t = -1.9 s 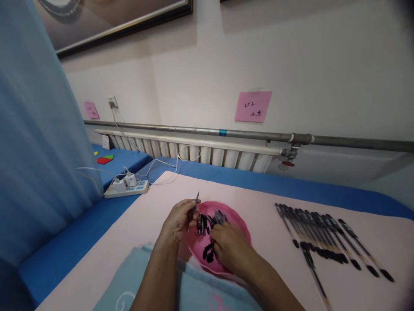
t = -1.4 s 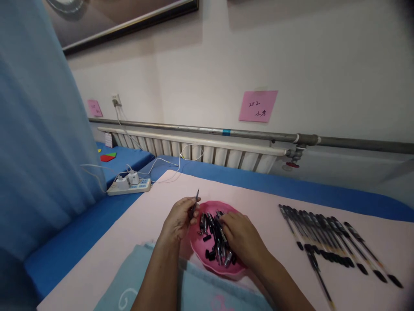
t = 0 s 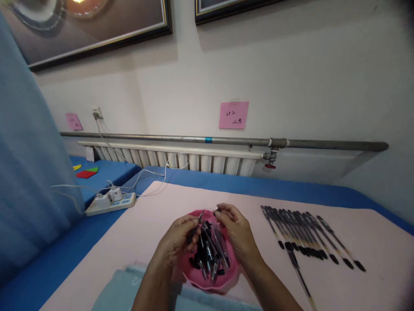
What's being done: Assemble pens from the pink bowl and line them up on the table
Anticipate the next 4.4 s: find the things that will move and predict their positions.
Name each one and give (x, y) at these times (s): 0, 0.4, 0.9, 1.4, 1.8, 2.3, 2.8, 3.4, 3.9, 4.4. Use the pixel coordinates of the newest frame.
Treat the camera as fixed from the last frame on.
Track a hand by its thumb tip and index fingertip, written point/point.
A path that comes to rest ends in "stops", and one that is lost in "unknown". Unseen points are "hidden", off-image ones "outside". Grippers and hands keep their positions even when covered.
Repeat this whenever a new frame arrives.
clear pen body with black ink: (195, 230) (202, 237) (201, 237) (198, 236) (198, 237) (184, 228) (185, 230) (183, 222) (184, 219) (185, 219)
black pen grip: (218, 211) (218, 211) (214, 215) (208, 220) (206, 223) (190, 214) (191, 216) (178, 204) stops
black pen end plug: hidden hidden hidden hidden hidden hidden hidden (189, 243) (193, 237) (195, 238)
left hand: (203, 218)/(200, 222) (211, 224)/(208, 229) (211, 228)/(207, 227) (207, 229)/(207, 217) (203, 228)/(205, 219) (191, 211)/(189, 218) (194, 213)/(191, 220) (182, 208)/(182, 207) stops
right hand: (216, 211)/(217, 207) (217, 209)/(219, 206) (212, 214)/(214, 209) (206, 221)/(208, 216) (205, 225)/(205, 219) (199, 261)/(196, 269) (196, 261)/(193, 265) (192, 245)/(192, 247) (195, 238)/(195, 241) (196, 237)/(196, 240)

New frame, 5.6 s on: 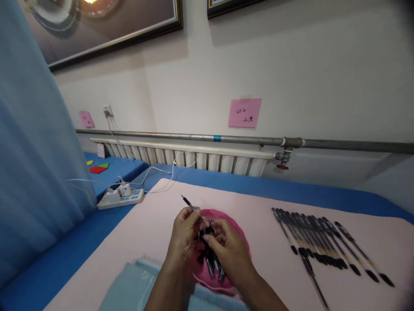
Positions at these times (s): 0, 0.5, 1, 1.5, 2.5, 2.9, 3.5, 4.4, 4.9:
clear pen body with black ink: (196, 213) (197, 214) (198, 214) (198, 215) (191, 213) (192, 218) (218, 234) (216, 239) (218, 236)
black pen grip: (186, 201) (188, 202) (188, 201) (189, 202) (187, 201) (194, 200) (226, 220) stops
black pen end plug: (208, 231) (210, 230) (211, 232) (211, 233) (195, 239) (188, 242) hidden hidden hidden
silver pen tip cone: hidden hidden hidden hidden hidden (212, 228) (231, 211) stops
left hand: (204, 207)/(198, 211) (204, 208)/(198, 212) (205, 208)/(200, 214) (205, 210)/(200, 214) (199, 211)/(196, 209) (197, 207)/(199, 205) (227, 221)/(229, 223) (226, 221)/(223, 228) (224, 222)/(219, 232)
right hand: (208, 233)/(209, 229) (213, 230)/(209, 236) (210, 233)/(208, 237) (211, 235)/(209, 240) (201, 253)/(196, 255) (218, 231)/(213, 232) (232, 209)/(232, 207) (230, 212)/(228, 211) (231, 214)/(231, 218)

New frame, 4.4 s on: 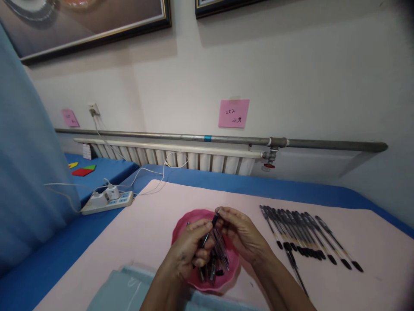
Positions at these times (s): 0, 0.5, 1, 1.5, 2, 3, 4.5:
left hand: (214, 220)/(212, 228) (213, 221)/(208, 232) (214, 219)/(212, 228) (211, 217)/(210, 225) (212, 218)/(209, 226) (216, 221)/(216, 228) (209, 223)/(217, 221)
right hand: (218, 212)/(217, 211) (219, 214)/(219, 217) (220, 206)/(213, 209) (224, 202)/(211, 206) (225, 201)/(211, 206) (212, 213)/(216, 219) (214, 213)/(213, 217)

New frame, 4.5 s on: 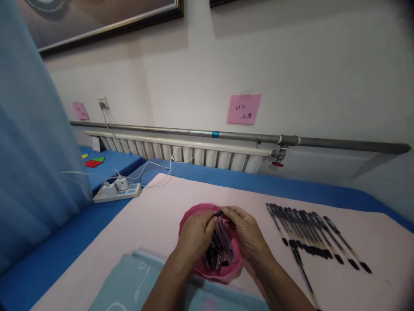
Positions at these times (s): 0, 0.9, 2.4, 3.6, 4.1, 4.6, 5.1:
clear pen body with black ink: (207, 225) (213, 235) (258, 257) (316, 274) stops
black pen grip: (218, 214) (226, 228) (252, 238) (313, 268) hidden hidden hidden
black pen end plug: hidden hidden (240, 282) outside stops
clear pen cap with black clip: hidden (255, 239) (255, 231) (307, 259) stops
left hand: (216, 217)/(224, 215) (226, 232)/(226, 243) (262, 245)/(257, 240) (230, 223)/(227, 219) (184, 201)/(185, 202) (185, 208)/(186, 214) (191, 214)/(194, 218)
right hand: (222, 207)/(221, 211) (261, 243)/(252, 236) (252, 266)/(247, 261) (339, 283)/(330, 289) (268, 251)/(264, 254) (228, 218)/(225, 225) (231, 224)/(225, 230)

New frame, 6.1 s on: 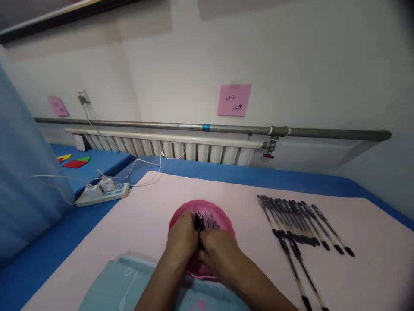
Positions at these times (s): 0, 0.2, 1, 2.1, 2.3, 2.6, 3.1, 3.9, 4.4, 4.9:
clear pen barrel: hidden (196, 233) (197, 214) (209, 226) (195, 220) (185, 212) (176, 205) (187, 202) (190, 202) (190, 203)
black ink refill: hidden hidden (229, 190) (229, 196) (193, 184) (179, 191) (174, 199) (183, 199) (186, 201) (187, 201)
black pen end plug: (211, 261) (211, 261) (211, 261) (211, 261) (211, 261) (211, 261) (209, 241) (207, 211) stops
left hand: (192, 230)/(195, 222) (187, 229)/(192, 219) (202, 205)/(205, 201) (215, 218)/(222, 219) (195, 202)/(201, 198) (183, 197)/(185, 191) (175, 197)/(178, 192) (188, 199)/(187, 197) (193, 200)/(189, 199) (194, 201)/(190, 202)
right hand: (204, 247)/(202, 247) (204, 244)/(202, 244) (223, 200)/(223, 199) (224, 202)/(224, 204) (223, 198)/(220, 193) (219, 240)/(212, 249) (215, 255)/(210, 264) (210, 208)/(210, 209) (210, 207)/(211, 208) (213, 211)/(208, 212)

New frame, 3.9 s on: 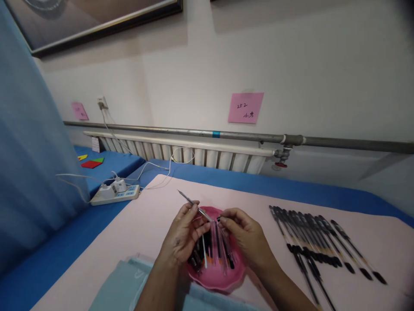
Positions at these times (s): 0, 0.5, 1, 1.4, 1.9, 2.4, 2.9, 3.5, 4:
clear pen barrel: (198, 208) (202, 209) (202, 209) (205, 211) (203, 212) (200, 212) (198, 211) (189, 210) (191, 211)
black ink refill: (194, 205) (197, 207) (198, 208) (201, 210) (200, 210) (197, 209) (195, 209) (185, 207) (188, 208)
black pen end plug: (219, 219) (220, 216) (219, 217) (222, 222) (219, 223) (217, 226) (214, 225) (201, 221) (203, 227)
left hand: (199, 206)/(197, 203) (204, 207)/(200, 206) (206, 208)/(201, 208) (209, 209)/(205, 210) (208, 210)/(204, 210) (206, 209)/(202, 210) (204, 208)/(200, 210) (193, 203)/(189, 208) (197, 208)/(193, 213)
right hand: (221, 217)/(222, 218) (222, 215)/(223, 216) (224, 219)/(219, 220) (227, 218)/(219, 214) (220, 221)/(220, 233) (215, 226)/(215, 228) (215, 227)/(214, 235) (211, 239)/(208, 244) (207, 242)/(204, 241)

